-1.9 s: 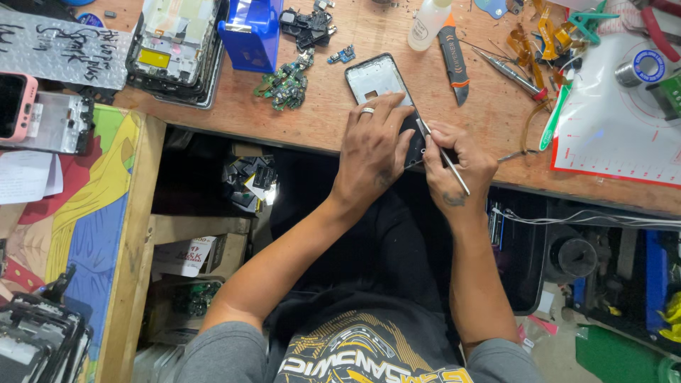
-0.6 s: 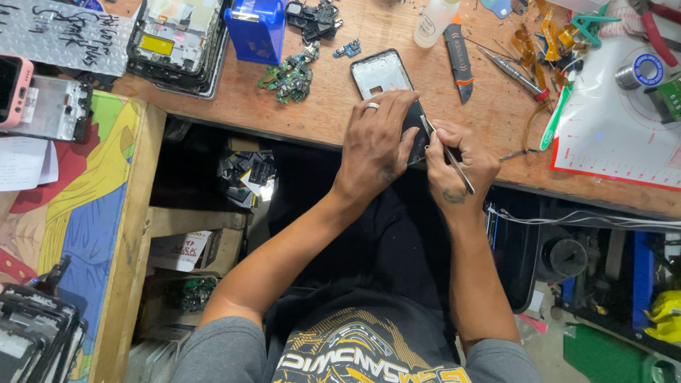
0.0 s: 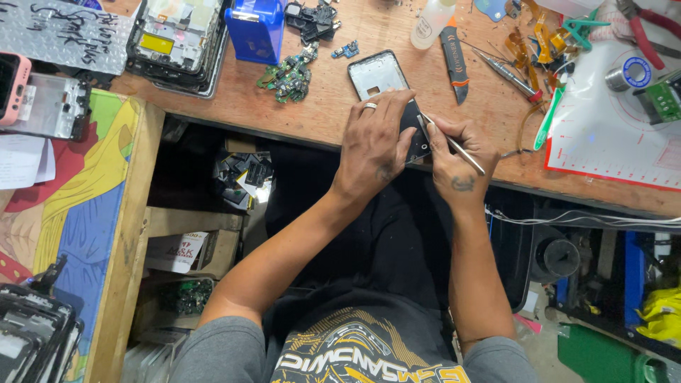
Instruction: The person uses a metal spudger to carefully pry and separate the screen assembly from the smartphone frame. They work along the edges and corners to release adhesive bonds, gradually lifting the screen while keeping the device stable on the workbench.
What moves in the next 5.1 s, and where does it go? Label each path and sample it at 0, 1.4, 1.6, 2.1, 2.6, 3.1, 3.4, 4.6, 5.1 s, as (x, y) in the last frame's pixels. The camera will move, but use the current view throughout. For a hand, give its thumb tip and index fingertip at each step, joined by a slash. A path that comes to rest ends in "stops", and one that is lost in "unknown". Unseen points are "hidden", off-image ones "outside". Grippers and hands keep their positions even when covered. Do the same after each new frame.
metal tweezers-style pry tool: (453, 144) (491, 150) (496, 152) (494, 152) (494, 152) (495, 154) (495, 154) (457, 163) (446, 161)
left hand: (412, 131)/(411, 90) (412, 131)/(413, 98) (412, 131)/(413, 99) (422, 118)/(422, 118) (420, 110)/(418, 113) (421, 107)/(417, 109) (424, 101)/(416, 102) (426, 179)/(411, 172) (415, 148)/(412, 111)
right hand: (432, 124)/(435, 124) (470, 136)/(475, 136) (484, 139)/(486, 135) (474, 137)/(478, 134) (477, 138)/(482, 133) (478, 139)/(483, 133) (477, 138)/(482, 134) (441, 143)/(447, 143) (433, 136)/(438, 139)

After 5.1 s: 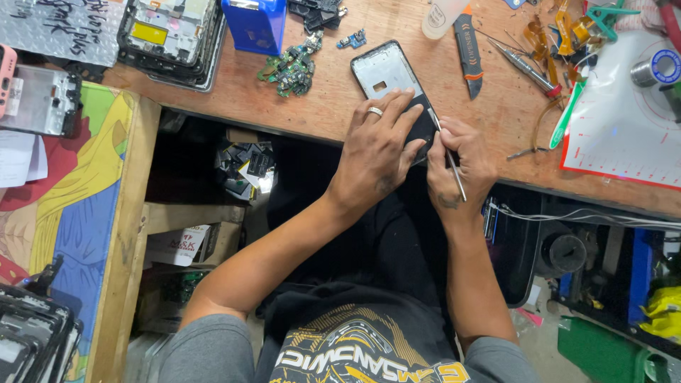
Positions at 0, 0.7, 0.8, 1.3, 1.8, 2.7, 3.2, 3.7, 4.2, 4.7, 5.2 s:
metal tweezers-style pry tool: (451, 160) (451, 162) (450, 162) (450, 157) (450, 162) (450, 161) (460, 154) (467, 155) (475, 154) (476, 153) (466, 155)
left hand: (420, 145)/(417, 105) (420, 144)/(417, 105) (419, 145)/(417, 105) (419, 142)/(417, 104) (420, 143)/(417, 105) (422, 136)/(419, 108) (418, 134)/(418, 109) (431, 115)/(432, 114) (427, 109)/(428, 100) (422, 89)/(426, 84) (431, 145)/(424, 127)
right hand: (439, 132)/(444, 136) (438, 138)/(444, 143) (437, 138)/(443, 143) (441, 134)/(439, 136) (437, 137)/(440, 139) (437, 137)/(442, 138) (443, 134)/(450, 135) (449, 133)/(454, 132) (456, 130)/(462, 132) (457, 130)/(465, 131) (448, 135)/(455, 130)

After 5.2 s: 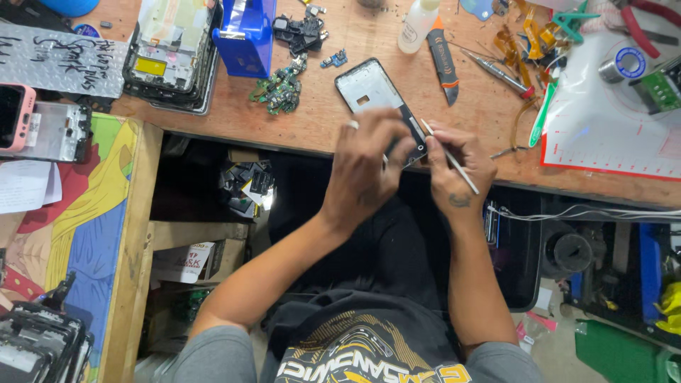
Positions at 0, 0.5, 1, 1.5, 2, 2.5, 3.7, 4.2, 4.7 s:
metal tweezers-style pry tool: (449, 156) (437, 153) (436, 153) (436, 144) (445, 150) (439, 149) (462, 151) (468, 152) (446, 152)
left hand: (412, 149)/(404, 132) (404, 133)/(389, 94) (404, 133)/(388, 93) (403, 136)/(387, 95) (404, 136)/(389, 96) (404, 135)/(389, 95) (408, 135)/(408, 120) (391, 155)/(395, 149) (395, 124)/(385, 91)
right hand: (431, 139)/(437, 134) (420, 134)/(425, 129) (419, 130)/(424, 127) (416, 126)/(421, 122) (426, 128)/(431, 130) (418, 125)/(423, 125) (439, 136)/(444, 137) (453, 147)/(452, 146) (422, 135)/(431, 130)

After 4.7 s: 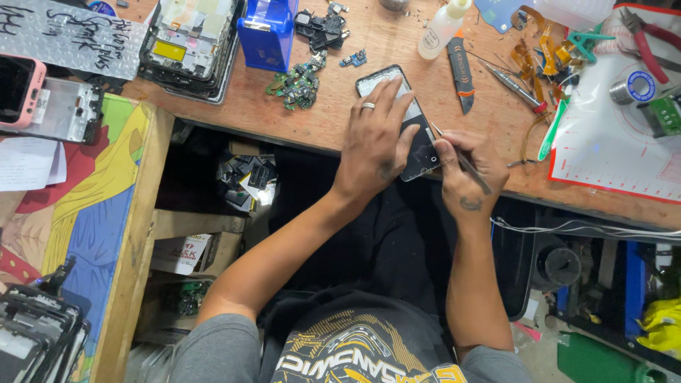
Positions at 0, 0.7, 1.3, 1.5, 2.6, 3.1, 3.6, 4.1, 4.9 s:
metal tweezers-style pry tool: (462, 160) (456, 171) (453, 152) (456, 163) (453, 144) (456, 155) (457, 146) (477, 150) (496, 148)
left hand: (415, 128)/(407, 95) (419, 138)/(408, 97) (419, 139)/(407, 98) (418, 138)/(406, 98) (419, 140)/(409, 99) (418, 140)/(406, 99) (417, 139)/(407, 99) (422, 133)/(421, 93) (442, 208)/(436, 204)
right hand: (440, 141)/(449, 137) (441, 145)/(446, 141) (439, 125)/(443, 127) (444, 138)/(449, 139) (436, 123)/(441, 122) (442, 130)/(445, 130) (440, 123)/(444, 124) (462, 131)/(461, 132) (484, 141)/(486, 133)

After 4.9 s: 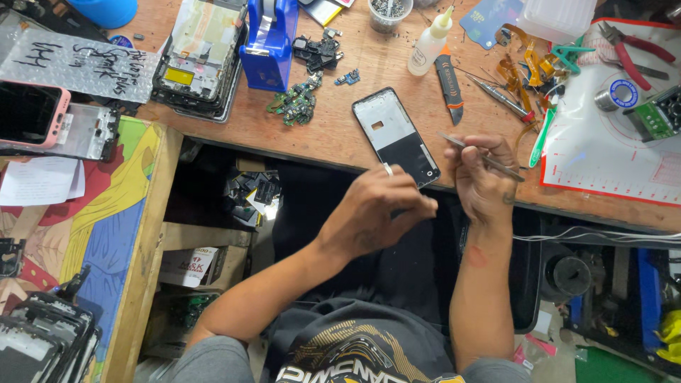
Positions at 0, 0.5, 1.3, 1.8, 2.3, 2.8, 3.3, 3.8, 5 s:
metal tweezers-style pry tool: (482, 157) (444, 176) (435, 168) (442, 162) (438, 183) (432, 172) (438, 169) (438, 180) (436, 171)
left hand: (428, 216)/(422, 212) (409, 149)/(394, 110) (410, 153)/(393, 105) stops
right hand: (470, 152)/(471, 144) (427, 161)/(431, 155) (423, 151)/(419, 139) (427, 148)/(428, 139) (427, 166)/(422, 156) (424, 156)/(416, 145) (424, 155)/(420, 143) (431, 164)/(422, 153) (429, 156)/(418, 144)

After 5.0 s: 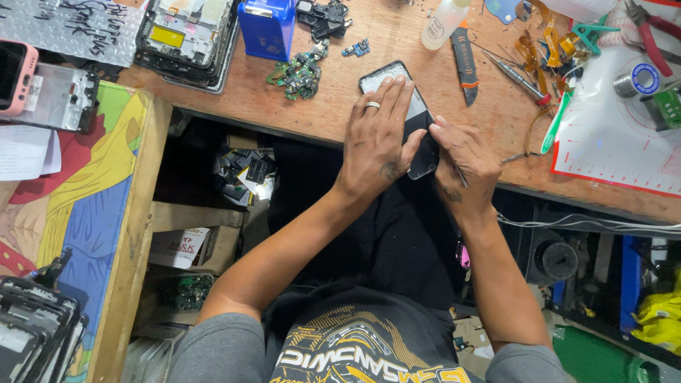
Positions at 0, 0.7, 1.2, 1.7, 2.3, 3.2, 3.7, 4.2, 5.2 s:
metal tweezers-style pry tool: (451, 156) (475, 139) (471, 139) (471, 141) (470, 142) (452, 154) (446, 150) (451, 155) (477, 140)
left hand: (420, 133)/(407, 80) (423, 128)/(419, 87) (429, 101)/(424, 101) (433, 97)/(425, 96) (430, 81)/(418, 83) (416, 93)/(419, 94) (414, 94)/(420, 94) (418, 94)/(420, 95) (427, 96)/(435, 92)
right hand: (444, 139)/(435, 126) (457, 125)/(461, 112) (451, 127)/(456, 112) (450, 127)/(455, 114) (450, 126)/(455, 113) (439, 138)/(438, 125) (443, 133)/(433, 120) (442, 138)/(434, 127) (458, 131)/(459, 118)

